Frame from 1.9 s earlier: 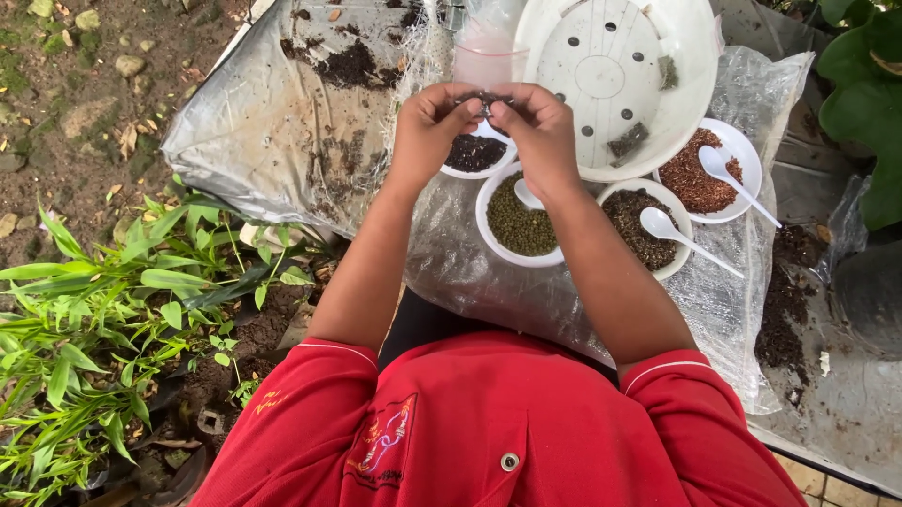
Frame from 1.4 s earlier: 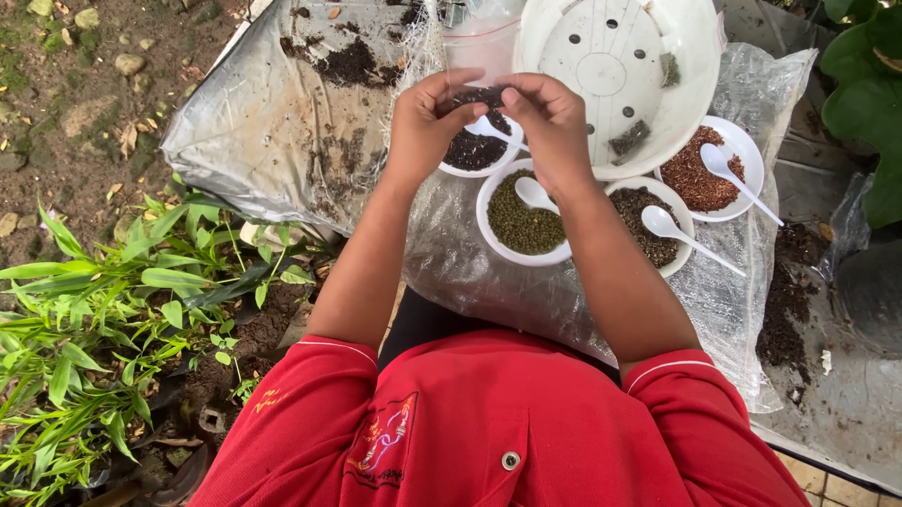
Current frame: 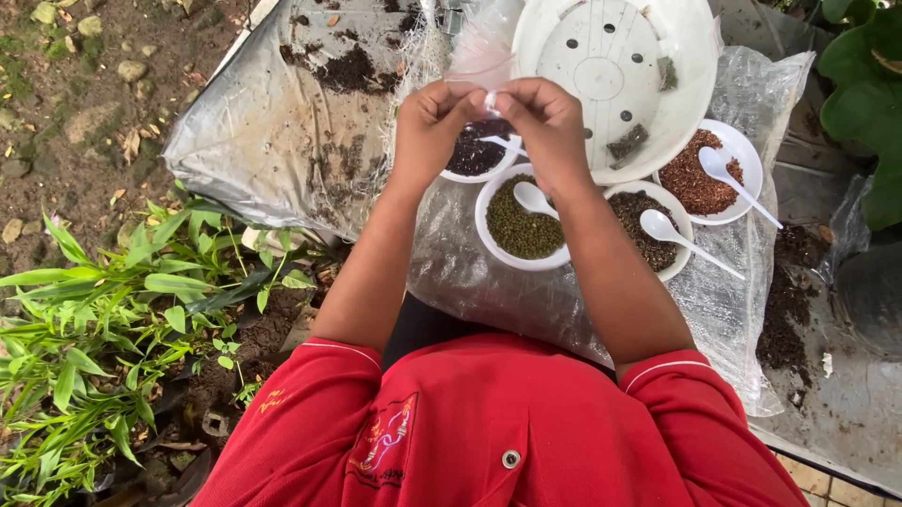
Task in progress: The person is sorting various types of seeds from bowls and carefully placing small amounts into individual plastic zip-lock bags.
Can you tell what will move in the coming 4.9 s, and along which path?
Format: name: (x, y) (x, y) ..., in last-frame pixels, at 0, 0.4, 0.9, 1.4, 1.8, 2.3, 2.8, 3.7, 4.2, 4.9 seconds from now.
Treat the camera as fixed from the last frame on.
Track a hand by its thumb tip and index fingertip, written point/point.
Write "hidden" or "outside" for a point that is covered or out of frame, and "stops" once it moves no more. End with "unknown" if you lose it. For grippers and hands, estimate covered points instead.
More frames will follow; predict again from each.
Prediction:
small zip-lock bag of black seeds: (488, 107) (492, 118) (495, 116) (487, 130) (494, 119) (550, 86) (595, 22) hidden hidden (551, 39)
small zip-lock bag for black seeds: hidden hidden hidden hidden hidden hidden hidden hidden (507, 28) (483, 104)
left hand: (482, 97)/(488, 93) (489, 106)/(497, 105) (482, 108)/(482, 114) (482, 115)/(479, 110) (490, 105)/(485, 105) (525, 64)/(522, 51) (547, 130)/(508, 66) (528, 98)/(489, 56) (495, 93)/(460, 61) (476, 117)/(469, 81)
right hand: (495, 100)/(496, 93) (493, 104)/(493, 91) (505, 101)/(499, 97) (488, 123)/(490, 114) (506, 112)/(503, 108) (574, 60)/(560, 66) (599, 11)/(593, 23) (498, 48)/(496, 29) (493, 41)/(500, 46) (483, 104)/(483, 95)

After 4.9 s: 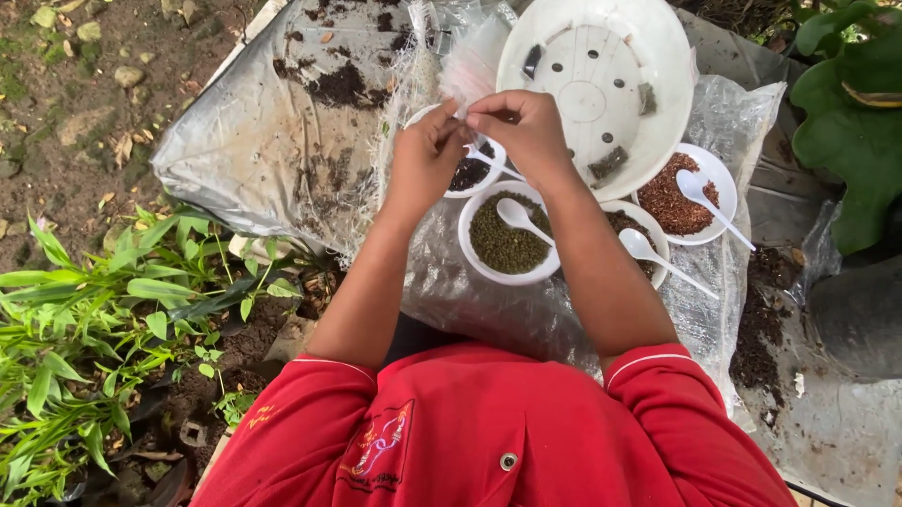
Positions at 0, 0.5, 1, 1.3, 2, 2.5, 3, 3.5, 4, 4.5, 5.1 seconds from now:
small zip-lock bag for black seeds: (468, 120) (469, 135) (480, 137) (469, 131) (475, 144) (477, 140) (483, 152) (493, 152) (455, 140) (400, 140) (395, 132)
white plastic spoon: (488, 159) (488, 159) (488, 159) (488, 159) (488, 159) (488, 159) (488, 159) (488, 159) (488, 159) (468, 146) (455, 139)
left hand: (461, 133)/(455, 98) (473, 136)/(472, 138) (472, 138)/(476, 148) (456, 143)/(450, 150) (475, 154)/(470, 156) (500, 167)/(492, 109) (506, 177)/(504, 128) (516, 185)/(508, 128) (469, 140)/(460, 108) (355, 123)/(413, 95) (391, 135)/(385, 95)
right hand: (468, 120)/(468, 111) (472, 152)/(470, 127) (499, 135)/(486, 135) (483, 141)/(473, 146) (477, 150)/(469, 136) (484, 143)/(477, 138) (473, 151)/(481, 173) (515, 159)/(517, 175) (517, 143)/(502, 126) (492, 161)/(499, 180) (490, 157)/(486, 167)

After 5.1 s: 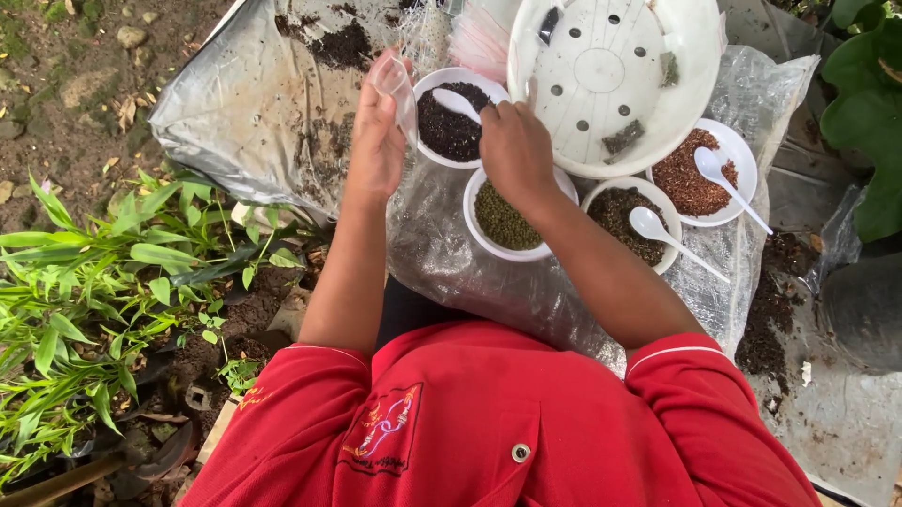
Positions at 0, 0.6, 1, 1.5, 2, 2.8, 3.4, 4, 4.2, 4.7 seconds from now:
small zip-lock bag for black seeds: (399, 96) (400, 94) (402, 94) (412, 95) (422, 105) (465, 104) (441, 86) (474, 75) (494, 69) (500, 57)
white plastic spoon: (462, 107) (488, 115) (481, 115) (470, 123) (474, 126) (499, 112) (502, 85) (495, 136) stops
left hand: (394, 98)/(390, 56) (396, 98)/(391, 59) (404, 99)/(393, 62) (418, 99)/(408, 64) (435, 114)/(429, 87) (482, 129)/(460, 69) (439, 66)/(443, 44) (456, 71)/(475, 45) (480, 109)/(486, 84) (482, 102)/(481, 73)
right hand: (498, 128)/(493, 138) (506, 136)/(509, 147) (504, 142)/(497, 161) (484, 138)/(474, 125) (496, 142)/(483, 128) (519, 120)/(506, 103) (529, 111)/(522, 90) (483, 105)/(480, 103) (497, 97)/(495, 86) (496, 109)/(498, 81)

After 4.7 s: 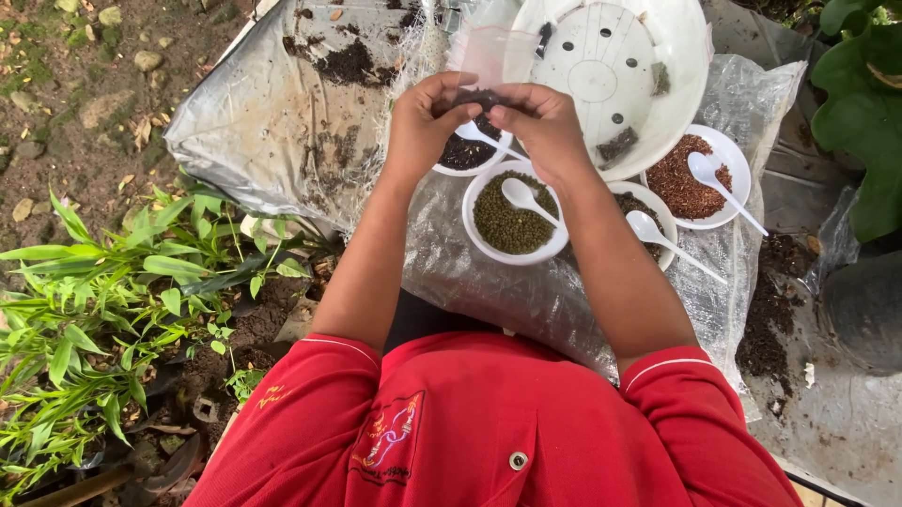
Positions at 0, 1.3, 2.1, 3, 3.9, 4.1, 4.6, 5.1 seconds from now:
small zip-lock bag for black seeds: (493, 68) (493, 85) (489, 83) (499, 80) (496, 82) (493, 85) (495, 92) (491, 103)
left hand: (477, 110)/(475, 83) (480, 109)/(482, 107) (487, 118)/(488, 105) (484, 108)/(491, 98) (485, 104)/(488, 79) (489, 95)/(481, 110) (491, 93)/(495, 100) (493, 92)/(496, 93)
right hand: (491, 117)/(492, 90) (488, 119)/(492, 99) (497, 116)/(495, 98) (498, 107)/(498, 96) stops

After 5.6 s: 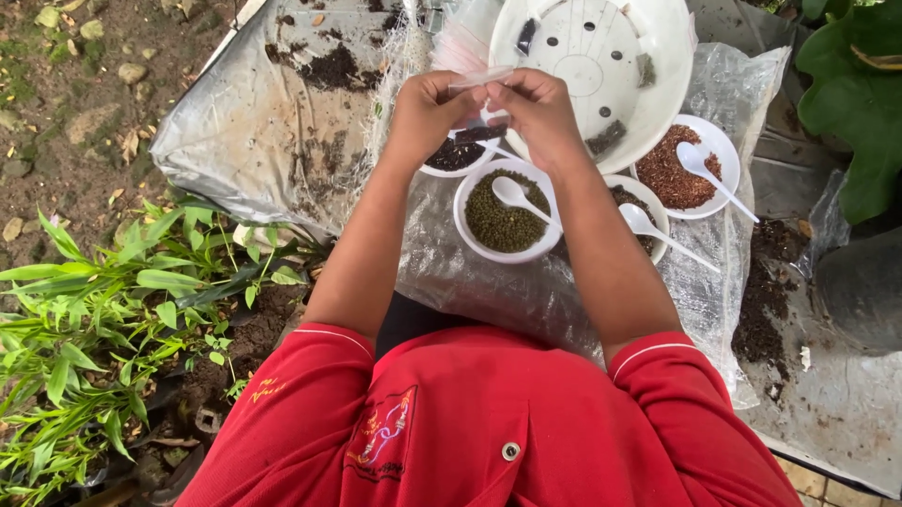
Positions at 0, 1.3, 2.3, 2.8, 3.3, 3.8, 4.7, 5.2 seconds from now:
small zip-lock bag for black seeds: (481, 107) (485, 84) (534, 27) (543, 28) (534, 34) stops
empty clear zip-lock bag: hidden hidden hidden hidden hidden outside outside (545, 82)
left hand: (483, 96)/(487, 94) (467, 106)/(459, 66) (509, 22)/(511, 24) (504, 30)/outside (492, 21)/(498, 11) (441, 9)/(441, 28) outside (526, 118)/(503, 95)
right hand: (488, 92)/(485, 87) (495, 114)/(495, 98) (570, 174)/(561, 148) (577, 175)/(570, 140) (567, 176)/(560, 146) (556, 193)/(547, 161) (557, 189)/(551, 156) (535, 134)/(538, 103)

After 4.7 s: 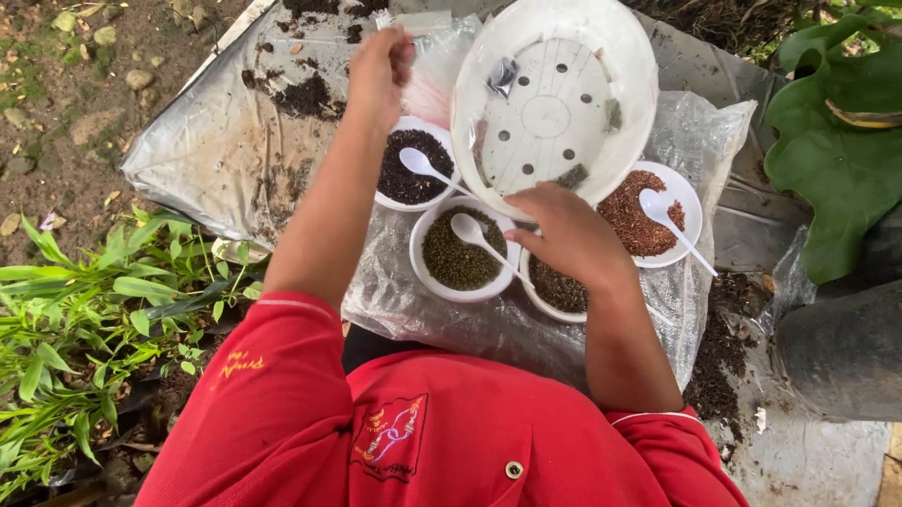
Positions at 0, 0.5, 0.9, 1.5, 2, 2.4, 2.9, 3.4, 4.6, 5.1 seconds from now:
empty clear zip-lock bag: (420, 25) (491, 133) (471, 154) (478, 159) (482, 167) (475, 164) (471, 166) (453, 193) (406, 190) (416, 187)
white plastic spoon: (481, 238) (481, 238) (481, 238) (481, 238) (481, 238) (481, 238) (481, 238) (481, 238) (483, 269) (490, 235)
left hand: (398, 31)/(407, 37) (473, 166)/(449, 144) (472, 160)/(456, 134) (493, 177)/(476, 133) (475, 186)/(482, 136) (479, 189)/(480, 133) (464, 207)/(472, 143) (473, 220)/(461, 155) (410, 209)/(414, 157) (421, 208)/(422, 153)
right hand: (506, 236)/(504, 201) (484, 181)/(484, 152) (487, 176)/(485, 158) (492, 181)/(489, 162) (494, 178)/(492, 163) (480, 189)/(475, 171) (492, 191)/(464, 172) (444, 198)/(445, 184) (495, 275)/(491, 275) (508, 242)/(505, 245)

